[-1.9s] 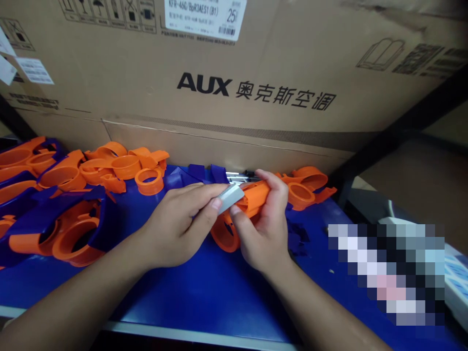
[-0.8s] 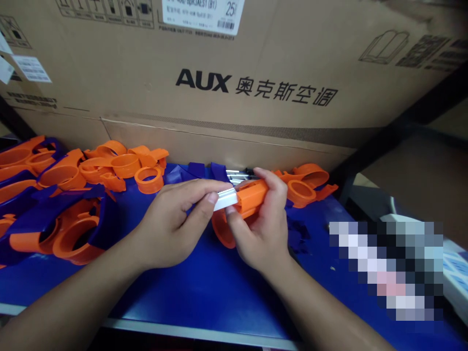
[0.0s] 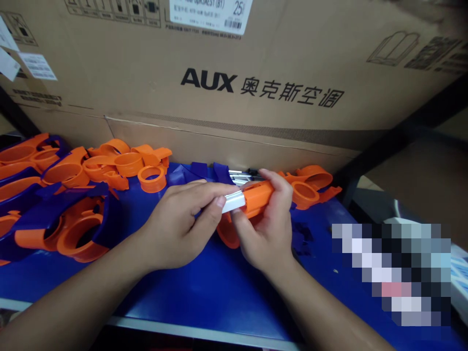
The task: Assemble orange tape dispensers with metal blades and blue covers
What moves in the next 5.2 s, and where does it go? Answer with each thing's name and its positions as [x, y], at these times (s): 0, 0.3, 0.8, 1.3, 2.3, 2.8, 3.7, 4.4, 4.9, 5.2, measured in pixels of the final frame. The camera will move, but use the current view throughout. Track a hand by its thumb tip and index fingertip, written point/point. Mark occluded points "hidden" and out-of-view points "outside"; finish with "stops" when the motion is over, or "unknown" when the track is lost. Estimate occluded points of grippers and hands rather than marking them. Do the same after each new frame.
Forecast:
orange tape dispenser frame: [244, 210] [246, 210] [238, 215] [235, 222] [257, 217] [262, 211] [247, 226] [240, 223] [236, 229] [231, 230]
serrated metal blade: [233, 202] [234, 203] [233, 200] [235, 204] [266, 179] [271, 178] [257, 176] [261, 181] [249, 183] hidden
black roller: hidden hidden hidden hidden hidden hidden [216, 184] [217, 188] [230, 195] [232, 195]
left hand: [224, 201]/[244, 192] [224, 203]/[242, 193] [228, 205]/[250, 194] [234, 210]/[243, 186] [233, 171]/[236, 166] unknown
right hand: [234, 205]/[260, 169] [234, 205]/[263, 169] [222, 217]/[245, 176] [227, 213]/[246, 173] [257, 195]/[275, 161] [255, 199]/[279, 161] [269, 187]/[243, 172] [256, 206]/[247, 169] [246, 207]/[238, 175] [235, 207]/[229, 180]

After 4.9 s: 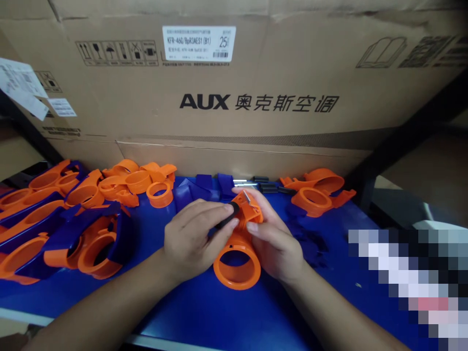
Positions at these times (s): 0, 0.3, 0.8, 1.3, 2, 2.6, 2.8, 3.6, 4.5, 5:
orange tape dispenser frame: [238, 244] [234, 244] [235, 249] [235, 255] [250, 237] [251, 233] [258, 229] [299, 199] [233, 247] [235, 245]
serrated metal blade: [247, 197] hidden hidden hidden hidden [268, 187] [273, 181] [354, 165] hidden hidden
black roller: [228, 212] [231, 211] [235, 210] [243, 203] [252, 194] [256, 191] [265, 186] [330, 169] [243, 207] [246, 206]
small blue side cap: hidden hidden hidden hidden hidden hidden hidden hidden [226, 211] [213, 230]
left hand: [233, 220]/[240, 209] [226, 219]/[240, 210] [231, 219]/[240, 205] [229, 212]/[235, 201] [226, 219]/[223, 226] [217, 235]/[216, 241] [207, 228]/[211, 231] [261, 224]/[269, 225] [232, 204]/[220, 203] [216, 220]/[205, 212]
right hand: [245, 221]/[237, 190] [235, 222]/[229, 195] [235, 216]/[226, 198] [234, 203]/[227, 203] [256, 185]/[246, 192] [260, 184]/[248, 191] [272, 177]/[260, 185] [347, 157]/[322, 167] [249, 199]/[237, 198] [256, 198]/[243, 197]

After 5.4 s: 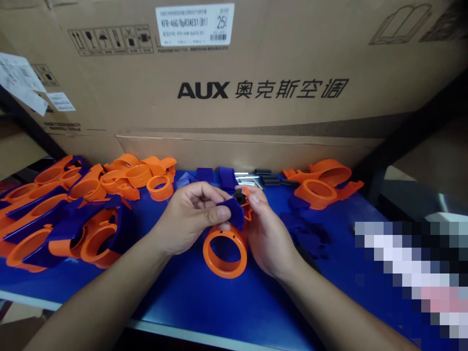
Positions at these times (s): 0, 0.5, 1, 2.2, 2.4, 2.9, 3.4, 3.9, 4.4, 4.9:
orange tape dispenser frame: [228, 238] [225, 239] hidden [227, 239] [226, 241] [225, 238] [223, 226] [225, 232] [219, 235] [226, 217]
small blue side cap: [233, 212] [235, 206] [233, 205] [233, 199] [232, 198] [236, 204] [244, 211] [246, 212] [235, 205] [250, 190]
left hand: [232, 210]/[218, 204] [237, 204]/[223, 202] [236, 205]/[225, 203] [232, 199]/[223, 203] [232, 200]/[222, 202] [235, 204]/[227, 200] [237, 215]/[234, 202] [246, 218]/[241, 187] [241, 208]/[240, 188] [237, 208]/[230, 185]

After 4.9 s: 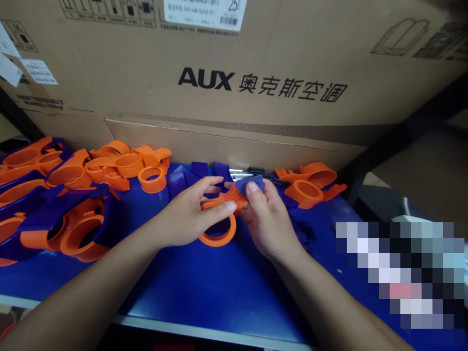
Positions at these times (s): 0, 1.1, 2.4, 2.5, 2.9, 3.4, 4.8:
orange tape dispenser frame: [223, 212] [228, 182] [248, 177] [248, 178] [254, 177] [243, 182] [242, 183]
serrated metal blade: hidden hidden [259, 215] [256, 215] [261, 214] [249, 217] [248, 222]
small blue side cap: [249, 185] [259, 215] [275, 199] [273, 201] [278, 200] [264, 205] [263, 210]
large curved blue cover: hidden [200, 184] [214, 173] [220, 182] [211, 180] [219, 187] [208, 173]
left hand: [236, 203]/[228, 180] [188, 158]/[199, 162] [217, 176]/[214, 163] [217, 177]/[218, 168] [205, 173]/[208, 168] [220, 183]/[226, 173] [224, 177]/[213, 163]
right hand: [247, 183]/[242, 180] [250, 194]/[231, 192] [271, 176]/[245, 182] [268, 176]/[244, 183] [274, 177]/[246, 181] [262, 181]/[237, 185] [258, 183]/[236, 186]

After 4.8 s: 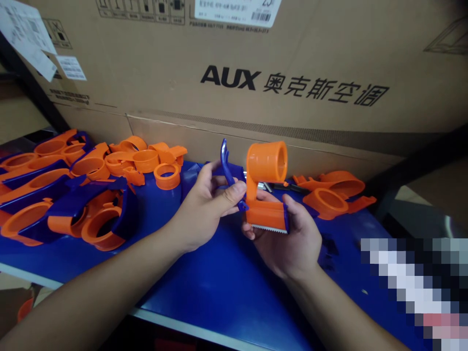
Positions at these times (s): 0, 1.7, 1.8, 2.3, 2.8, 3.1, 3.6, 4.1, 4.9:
orange tape dispenser frame: [263, 187] [253, 188] [253, 188] [253, 188] [260, 185] [264, 182] [259, 185] [259, 185] [256, 187]
small blue side cap: [286, 217] hidden hidden hidden hidden [259, 219] [255, 221] [260, 221] [254, 224]
large curved blue cover: [230, 174] [235, 174] [235, 174] [236, 174] [245, 173] [249, 174] [242, 176] [244, 176] [239, 175]
left hand: [249, 180]/[234, 164] [247, 184]/[221, 168] [246, 183]/[221, 167] [248, 186]/[223, 169] [249, 191]/[235, 171] [252, 202]/[246, 172] [255, 205]/[235, 166] [260, 203]/[238, 164] [252, 194]/[232, 163]
right hand: [282, 188]/[256, 190] [249, 200]/[240, 200] [249, 198]/[239, 199] [251, 198]/[239, 200] [257, 192]/[245, 196] [264, 190]/[249, 194] [256, 194]/[245, 200] [265, 192]/[247, 201] [260, 194]/[244, 201]

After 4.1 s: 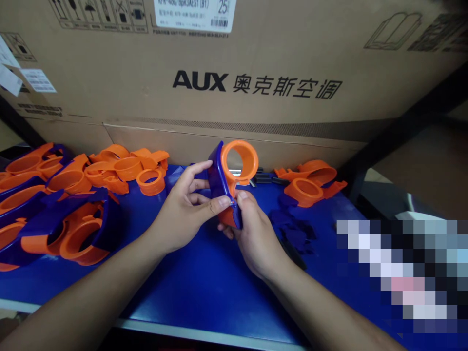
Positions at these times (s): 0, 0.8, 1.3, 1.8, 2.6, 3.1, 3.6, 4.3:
orange tape dispenser frame: [235, 181] [231, 184] [231, 184] [234, 181] [231, 182] [234, 177] [230, 189] [142, 224]
small blue side cap: [238, 215] [233, 219] [229, 222] [232, 219] [230, 219] hidden hidden hidden
large curved blue cover: [219, 175] [215, 174] [213, 175] [215, 171] [212, 172] [216, 172] [222, 174] [134, 216]
left hand: [232, 199]/[213, 164] [226, 191]/[209, 164] [226, 199]/[208, 161] [222, 204]/[234, 203] [219, 207]/[233, 199] [225, 196]/[214, 171] [219, 225]/[218, 176] [137, 251]/[129, 227]

